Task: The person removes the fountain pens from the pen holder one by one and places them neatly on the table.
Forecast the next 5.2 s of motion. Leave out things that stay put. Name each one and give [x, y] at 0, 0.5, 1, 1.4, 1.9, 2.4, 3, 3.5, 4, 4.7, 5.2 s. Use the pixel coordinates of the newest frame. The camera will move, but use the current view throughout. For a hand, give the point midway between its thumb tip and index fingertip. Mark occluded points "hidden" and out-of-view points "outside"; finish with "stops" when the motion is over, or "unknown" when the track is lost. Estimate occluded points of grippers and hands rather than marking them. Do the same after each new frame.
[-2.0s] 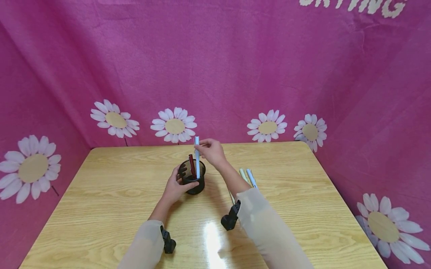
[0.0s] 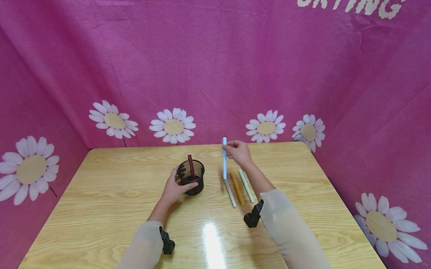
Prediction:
light blue fountain pen: [225, 158] [234, 161] [244, 164] [253, 169] [262, 178] [263, 181] stops
right hand: [226, 145] [234, 147] [245, 151] [254, 156] [261, 165] [260, 168] [257, 170] [257, 171] [257, 168] [232, 158] [213, 156]

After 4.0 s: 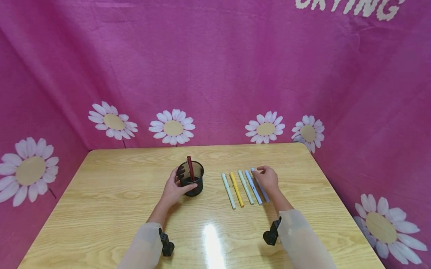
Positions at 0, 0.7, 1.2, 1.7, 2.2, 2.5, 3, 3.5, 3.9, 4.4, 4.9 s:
dark red fountain pen: [191, 171] [191, 171] [191, 171] [191, 171] [191, 171] [191, 171] [188, 171] [186, 173] [186, 171] [192, 164] [197, 159]
right hand: [256, 169] [231, 159] [212, 157] [197, 156] [191, 158] [191, 158] [188, 162] [185, 165] [186, 161] [194, 151] [200, 145]

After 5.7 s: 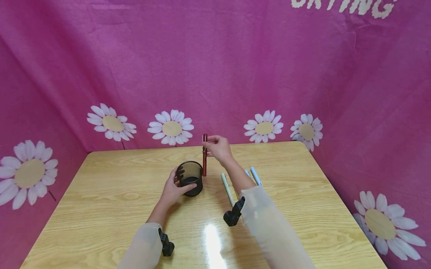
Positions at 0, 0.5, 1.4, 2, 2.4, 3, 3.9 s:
dark red fountain pen: [205, 155] [219, 155] [245, 160] [259, 167] [267, 172] [271, 180] [268, 182]
right hand: [206, 141] [220, 141] [245, 146] [258, 153] [264, 157] [269, 165] [263, 170]

